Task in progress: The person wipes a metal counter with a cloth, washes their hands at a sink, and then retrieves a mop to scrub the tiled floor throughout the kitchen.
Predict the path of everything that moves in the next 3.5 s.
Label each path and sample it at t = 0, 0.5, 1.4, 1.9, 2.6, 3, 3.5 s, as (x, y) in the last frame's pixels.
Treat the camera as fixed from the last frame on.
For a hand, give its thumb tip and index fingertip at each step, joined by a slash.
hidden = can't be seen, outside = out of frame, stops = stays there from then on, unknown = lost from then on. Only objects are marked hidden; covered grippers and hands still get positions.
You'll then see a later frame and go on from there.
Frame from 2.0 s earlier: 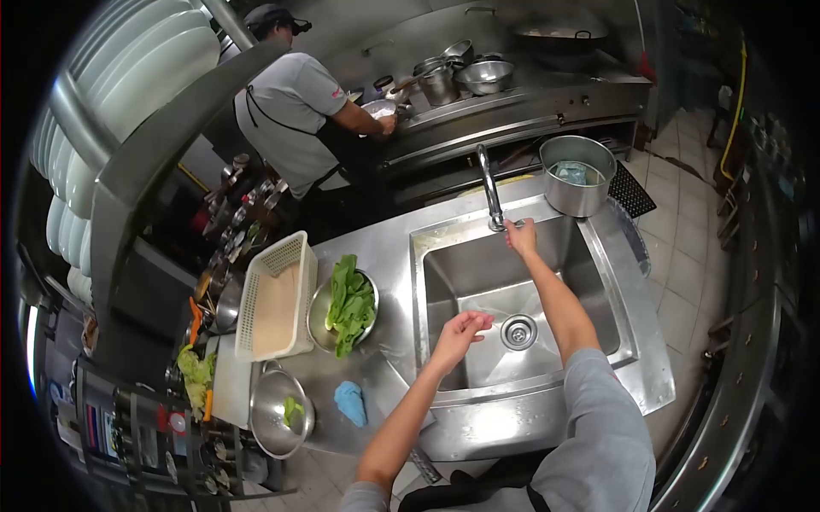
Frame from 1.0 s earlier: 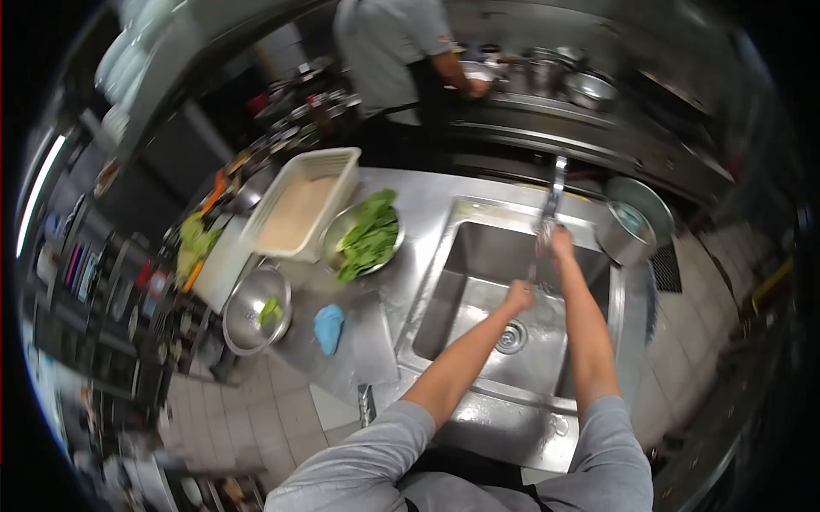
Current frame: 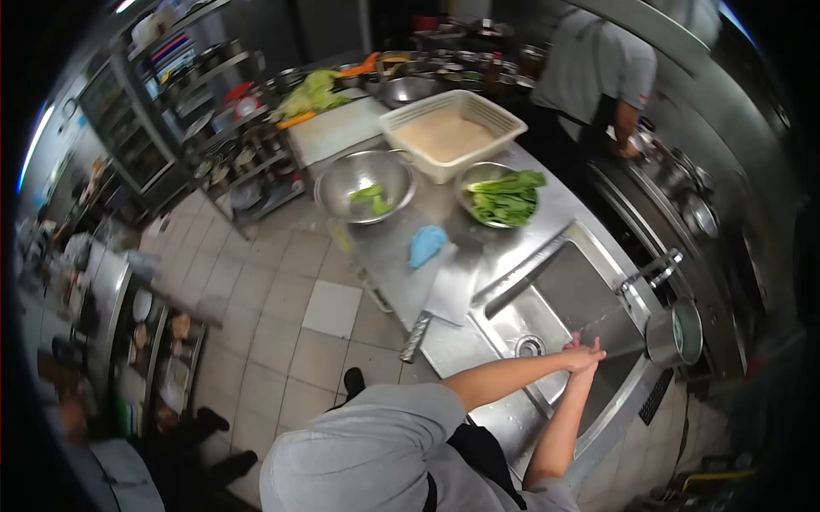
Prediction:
left hand: (599, 353)/(598, 343) (484, 320)/(503, 309) (205, 288)/(207, 291) (174, 227)/(180, 224) (170, 244)/(175, 246) (154, 241)/(157, 244) (136, 228)/(138, 230)
right hand: (603, 341)/(584, 334) (565, 323)/(573, 325) (270, 267)/(280, 260) (182, 232)/(187, 238) (243, 273)/(253, 277) (209, 218)/(214, 218) (157, 199)/(163, 198)

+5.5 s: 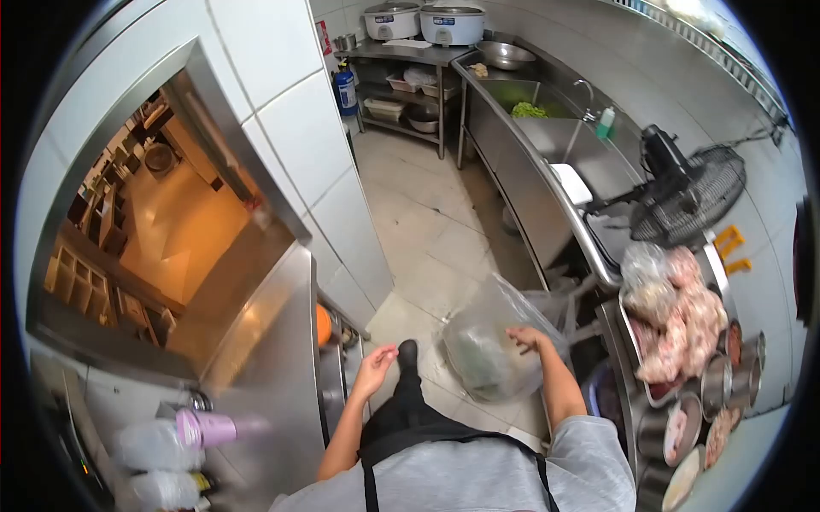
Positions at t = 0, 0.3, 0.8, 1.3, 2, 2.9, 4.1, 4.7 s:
beige cleaning cloth: (479, 69) (479, 69) (479, 69) (479, 69) (477, 65) (441, 47) (446, 51) (372, 48)
left hand: (393, 351)/(395, 344) (392, 237)/(395, 236) (413, 141)/(414, 141) (397, 110)/(397, 114) (417, 72)/(418, 75) (420, 66)/(427, 69) (421, 70)/(429, 72) (375, 82)/(381, 84)
right hand: (509, 341)/(509, 339) (469, 229)/(472, 237) (478, 113)/(477, 117) (464, 63)/(465, 65) (479, 63)/(483, 64) (436, 47)/(439, 45) (435, 55)/(440, 50) (366, 46)/(365, 45)

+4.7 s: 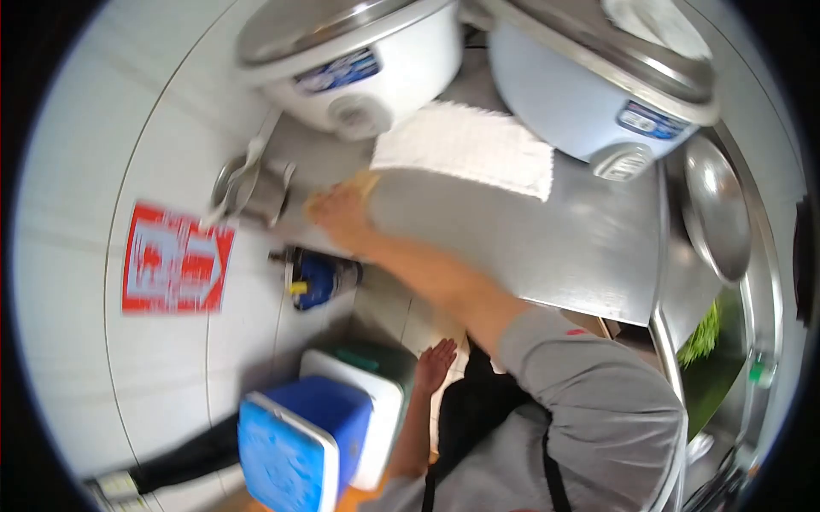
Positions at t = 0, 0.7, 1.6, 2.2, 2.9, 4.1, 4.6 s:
beige cleaning cloth: (343, 195) (665, 272) (715, 299) (725, 264) hidden (695, 327) (687, 399)
large steel colander: (716, 209) (716, 209) (725, 221) (733, 197) (736, 168) (724, 214) (719, 238)
left hand: (431, 343)/(447, 336) (590, 301)/(597, 304) (711, 224)/(710, 221) (714, 201)/(714, 197) (717, 185)/(718, 180) (698, 222)/(697, 219) (696, 246)/(695, 243)
right hand: (325, 219)/(316, 208) (674, 256)/(676, 251) (712, 309)/(715, 296) (721, 271)/(736, 265) (644, 190)/(642, 178) (695, 343)/(699, 330) (690, 407)/(684, 404)

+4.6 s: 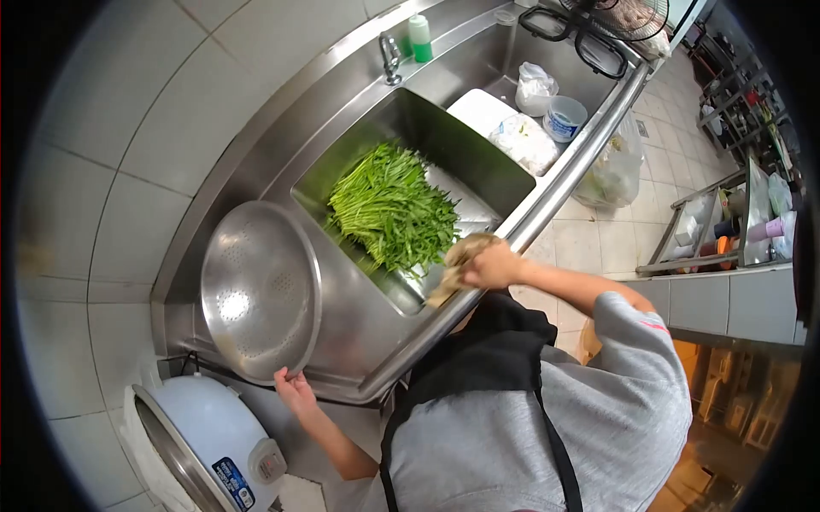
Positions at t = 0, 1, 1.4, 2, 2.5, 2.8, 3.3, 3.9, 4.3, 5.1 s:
beige cleaning cloth: (460, 264) (629, 69) (627, 82) (496, 95) (427, 114) (407, 125) (419, 125) (424, 100) (445, 107) (464, 154)
left hand: (283, 366)/(282, 359) (354, 226)/(345, 228) (457, 140)/(441, 143) (486, 89)/(476, 91) (409, 95)/(415, 100) (384, 122)/(401, 115) (406, 112)/(413, 115) (412, 92)/(395, 108) (425, 104)/(438, 109) (470, 145)/(457, 137)
right hand: (466, 277)/(467, 272) (639, 41)/(635, 37) (614, 87)/(619, 86) (450, 56)/(441, 51) (409, 79)/(410, 81) (397, 119)/(393, 123) (408, 104)/(407, 102) (386, 29)/(378, 50) (433, 100)/(423, 115) (447, 151)/(435, 162)

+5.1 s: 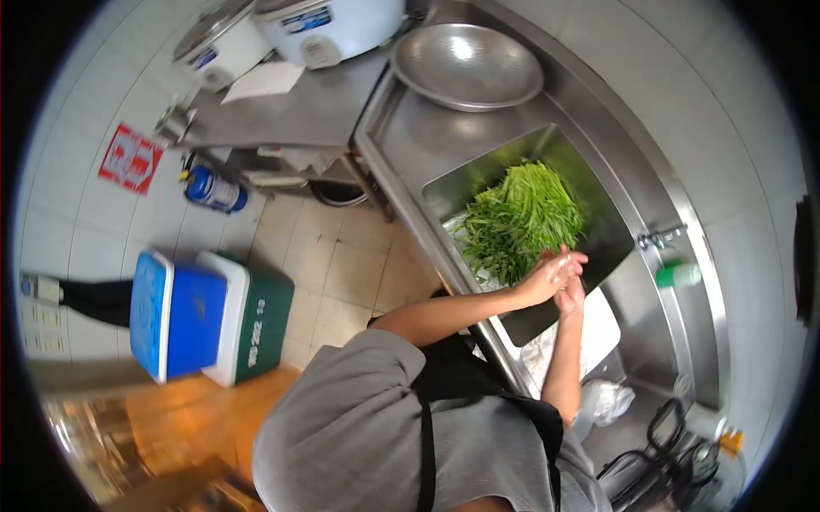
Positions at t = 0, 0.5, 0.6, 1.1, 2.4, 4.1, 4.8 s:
beige cleaning cloth: (561, 269) (509, 259) (501, 248) (480, 188) hidden hidden hidden
left hand: (568, 272)/(578, 258) (525, 307)/(515, 295) (521, 301)/(509, 288) (486, 233)/(481, 223) (509, 458)/(511, 450) outside outside
right hand: (567, 258)/(558, 245) (503, 260)/(497, 251) (504, 253)/(501, 245) (496, 190)/(498, 194) outside outside outside

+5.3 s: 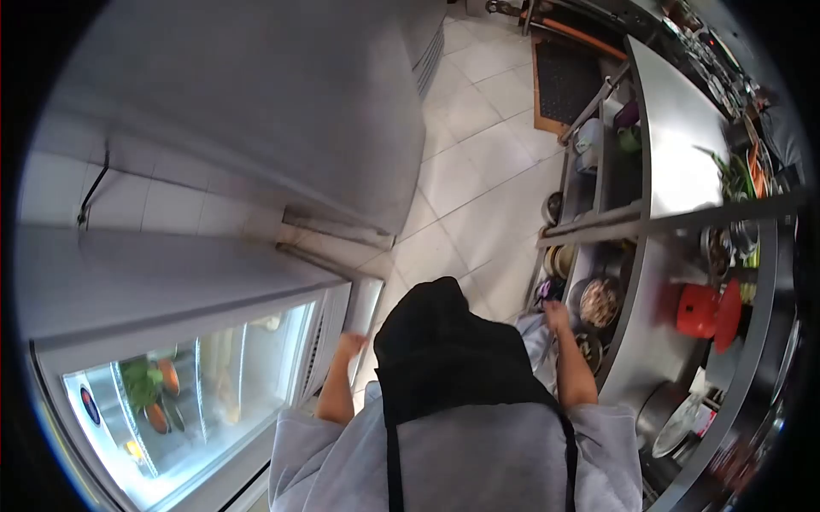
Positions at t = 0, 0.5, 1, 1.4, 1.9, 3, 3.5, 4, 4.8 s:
left hand: (367, 335)/(368, 336) (411, 191)/(409, 195) (448, 70)/(446, 75) (447, 46)/(447, 50) (471, 15)/(469, 18) (572, 19)/(571, 20) (564, 31)/(563, 31) (554, 107)/(553, 107) (522, 118)/(525, 118)
right hand: (540, 308)/(544, 309) (565, 141)/(565, 146) (561, 44)/(560, 47) outside/(525, 3) outside outside (441, 34)/(443, 31) (382, 39)/(384, 46) outside

